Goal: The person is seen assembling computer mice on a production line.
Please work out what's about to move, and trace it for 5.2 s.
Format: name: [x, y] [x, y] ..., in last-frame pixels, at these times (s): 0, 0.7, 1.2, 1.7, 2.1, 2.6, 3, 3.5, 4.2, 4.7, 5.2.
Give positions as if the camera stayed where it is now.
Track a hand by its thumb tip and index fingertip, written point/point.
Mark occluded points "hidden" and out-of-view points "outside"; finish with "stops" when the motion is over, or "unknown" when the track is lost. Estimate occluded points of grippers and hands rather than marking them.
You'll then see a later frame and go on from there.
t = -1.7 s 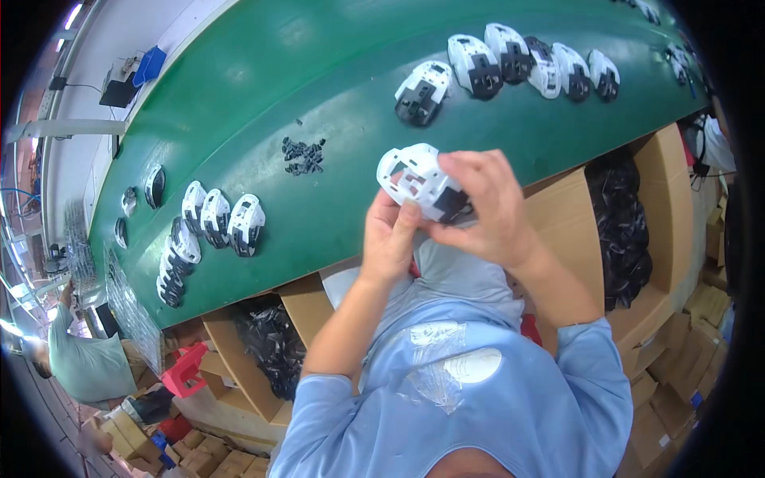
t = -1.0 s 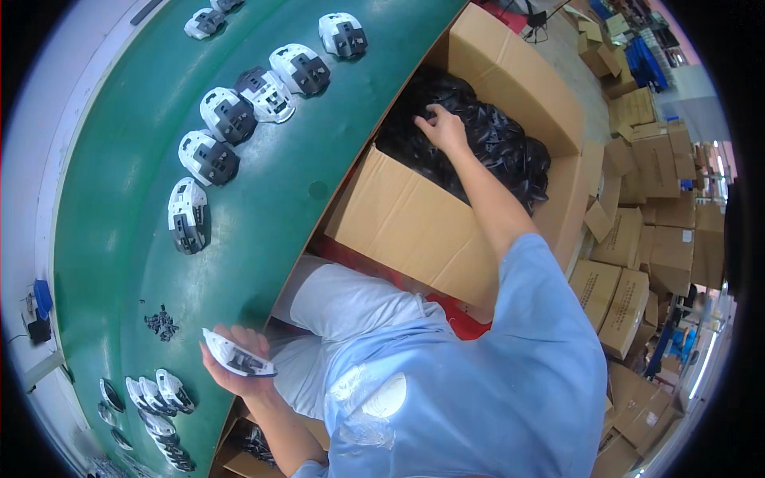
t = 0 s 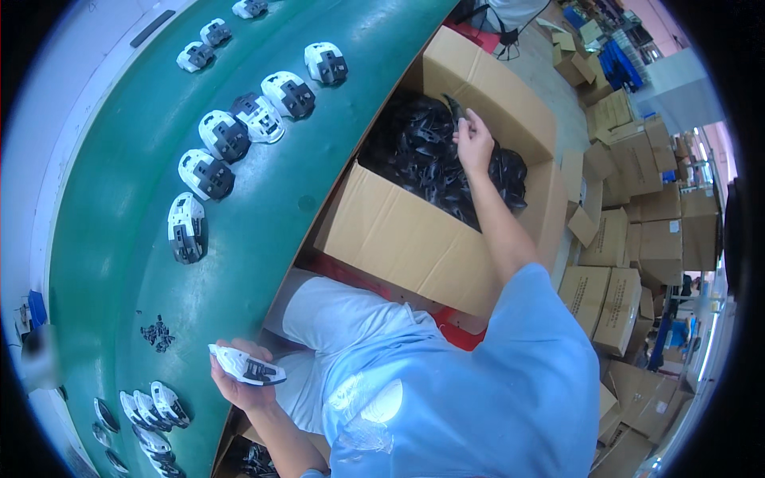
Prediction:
white and black mouse shell: [247, 366] [248, 373] [254, 359] [250, 362] [244, 372] [245, 367] [240, 371] [241, 372] [241, 385] [241, 376] [238, 394]
black mouse side panel: [455, 111] [263, 361] [272, 341] [265, 347] [251, 362] [246, 353] [239, 349] [238, 348] [240, 363] [234, 356] [220, 376]
left hand: [209, 354]/[231, 350] [217, 351]/[239, 359] [216, 354]/[236, 351] [213, 368]/[222, 356] [217, 383]/[223, 363] [218, 366]/[225, 349] [237, 376]/[234, 366] [238, 377]/[237, 371] [235, 397]/[236, 381] [231, 385]/[231, 375] [223, 403]/[206, 384]
right hand: [454, 119]/[455, 111] [282, 334]/[260, 339] [258, 334]/[234, 306] [250, 323]/[252, 309] [256, 353]/[254, 341] [251, 353]/[239, 341] [256, 358]/[227, 336] [256, 360]/[235, 343] [258, 373]/[234, 360] [259, 373]/[230, 356] [268, 407]/[225, 366]

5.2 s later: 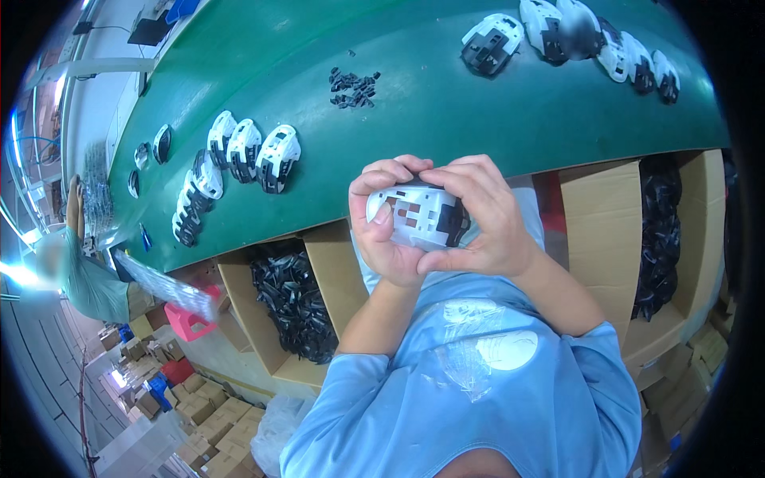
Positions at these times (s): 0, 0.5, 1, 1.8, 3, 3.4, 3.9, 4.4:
white and black mouse shell: [416, 216] [402, 226] [388, 216] [450, 127] [423, 135] [423, 168] [409, 143] [409, 150]
black mouse side panel: [418, 182] [405, 193] [375, 179] hidden hidden hidden hidden hidden
black mouse side panel: hidden hidden hidden hidden [312, 219] [411, 210] [415, 181] [419, 170]
left hand: [388, 209]/[392, 173] [377, 222]/[374, 204] [343, 214]/[343, 174] [298, 250]/[285, 246] [316, 237]/[308, 208] [389, 213]/[400, 200] [407, 172]/[406, 161] [426, 183]/[400, 112]
right hand: [425, 257]/[436, 179] [427, 256]/[427, 187] [410, 245]/[420, 182] [462, 162]/[467, 105] [425, 167]/[432, 94] [440, 198]/[417, 124] [432, 190]/[411, 159] [441, 163]/[426, 143]

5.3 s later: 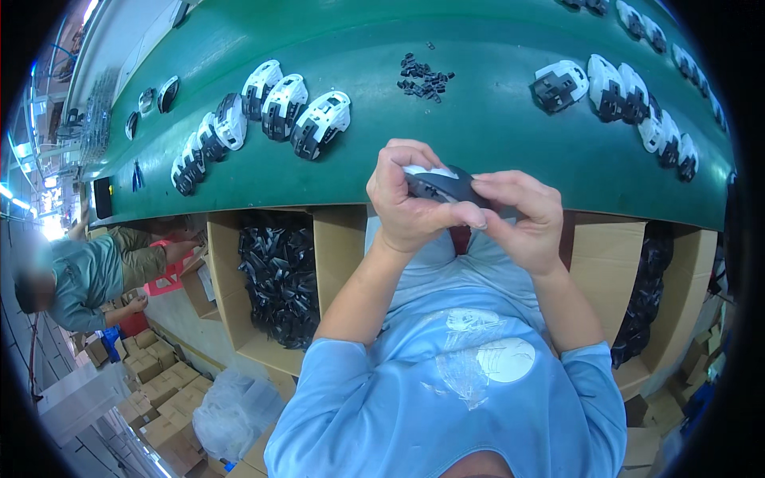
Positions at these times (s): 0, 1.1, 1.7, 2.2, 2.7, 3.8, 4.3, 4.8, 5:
white and black mouse shell: [438, 179] [430, 177] [433, 203] [429, 191] [412, 200] [438, 199] [468, 197] [464, 228] [455, 208]
black mouse side panel: [446, 189] [436, 159] [444, 175] [436, 156] [417, 169] [431, 190] [483, 235] hidden hidden
left hand: [485, 224]/[422, 163] [471, 165]/[411, 139] [401, 157]/[420, 156] [381, 181]/[399, 140] [366, 192]/[398, 157] [397, 233]/[400, 184] [464, 260]/[430, 147] [472, 238]/[470, 200] [435, 186]/[436, 166]
right hand: [476, 210]/[479, 183] [462, 206]/[469, 176] [460, 188]/[456, 165] [454, 181]/[456, 145] [450, 184]/[447, 160] [469, 187]/[463, 133] [493, 247]/[499, 157] [472, 212]/[467, 178] [484, 204]/[466, 135]

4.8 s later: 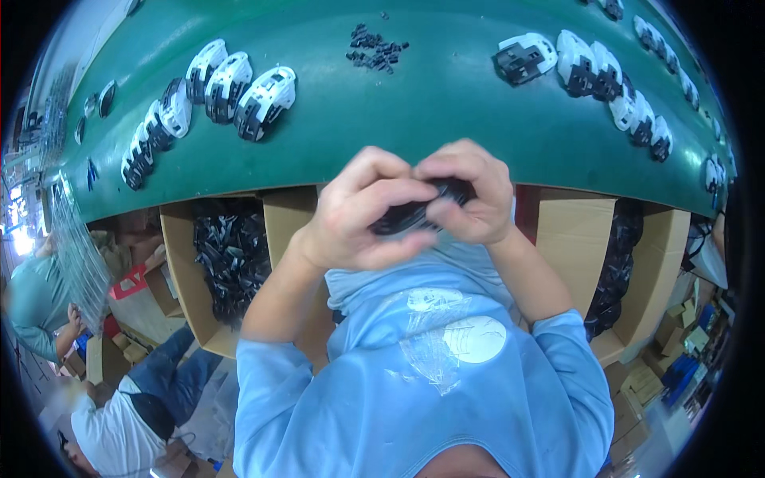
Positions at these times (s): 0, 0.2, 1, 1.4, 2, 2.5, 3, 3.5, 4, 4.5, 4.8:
white and black mouse shell: [418, 208] [409, 186] [414, 226] [402, 167] outside stops
white and black mouse shell: hidden hidden hidden hidden outside [462, 3] [401, 107] [412, 112] [473, 160] [449, 157] [451, 175]
black mouse side panel: hidden hidden hidden hidden hidden hidden hidden hidden [591, 193] [538, 154] [501, 176]
left hand: [429, 218]/[424, 176] [386, 162]/[388, 141] [413, 255]/[412, 183] [402, 191]/[384, 103] outside outside [406, 84]/[422, 77] [412, 82]/[428, 80] [454, 109]/[473, 105] [428, 112]/[453, 105] [458, 129]/[477, 127]
right hand: [427, 189]/[421, 153] [440, 180]/[420, 107] [424, 261]/[426, 180] [441, 217]/[450, 106] [475, 161]/[485, 144] [537, 178]/[540, 173] [586, 239]/[599, 238] [608, 242]/[612, 241] [600, 198]/[591, 181] [547, 152]/[534, 139] [480, 203]/[472, 178]

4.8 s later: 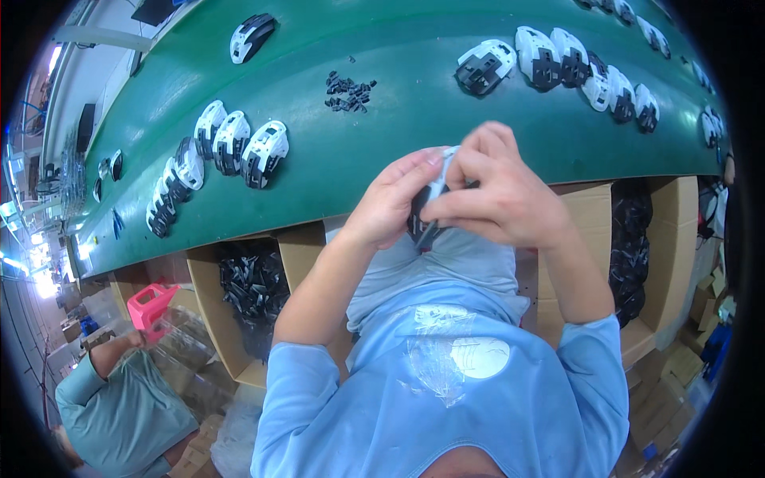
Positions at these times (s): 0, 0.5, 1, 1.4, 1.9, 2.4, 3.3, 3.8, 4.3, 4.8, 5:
white and black mouse shell: [432, 195] [412, 177] [422, 173] [395, 168] [393, 172] [401, 174] [393, 169] [390, 174] stops
black mouse side panel: [469, 186] [440, 209] [450, 207] [480, 168] [430, 174] [430, 172] [451, 190] [443, 158] [419, 165] [418, 157] [412, 164]
left hand: [429, 152]/[451, 145] [392, 173]/[379, 124] [439, 183]/[389, 132] [375, 162]/[364, 120] [384, 178]/[357, 133] [407, 183]/[363, 141] [369, 167]/[351, 141] [378, 178]/[350, 142] [407, 183]/[360, 148] [415, 191]/[365, 154] [397, 184]/[367, 152]
right hand: [453, 215]/[441, 194] [430, 193]/[438, 160] [442, 185]/[421, 181] [458, 180]/[462, 125] [426, 178]/[437, 144] [446, 155]/[436, 138] [449, 180]/[443, 143] [437, 170]/[437, 134] [428, 179]/[411, 139] [429, 184]/[420, 137] [412, 207]/[408, 145]

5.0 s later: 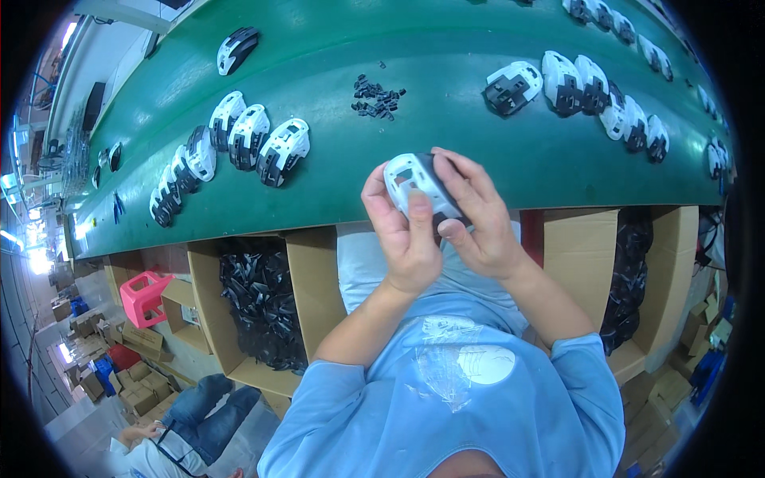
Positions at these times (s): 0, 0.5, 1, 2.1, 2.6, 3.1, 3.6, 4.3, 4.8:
white and black mouse shell: [418, 191] [411, 195] [385, 202] [445, 132] [438, 136] [415, 146] [415, 146] [419, 148] [394, 171]
black mouse side panel: [439, 179] [421, 165] [386, 168] hidden hidden hidden hidden hidden hidden
black mouse side panel: hidden hidden hidden hidden [249, 280] [335, 267] [421, 202] [448, 165] [452, 168]
left hand: [421, 198]/[392, 162] [400, 184]/[402, 139] [352, 189]/[356, 158] [273, 263]/[264, 268] [252, 286]/[251, 287] [304, 260]/[309, 257] [398, 195]/[408, 203] [411, 181]/[411, 114] [388, 184]/[372, 132]
right hand: [435, 221]/[435, 159] [431, 201]/[422, 169] [401, 242]/[416, 165] [462, 153]/[477, 115] [455, 152]/[456, 107] [382, 269]/[359, 248] [439, 206]/[435, 193] [468, 168]/[471, 159] [464, 173]/[445, 170]

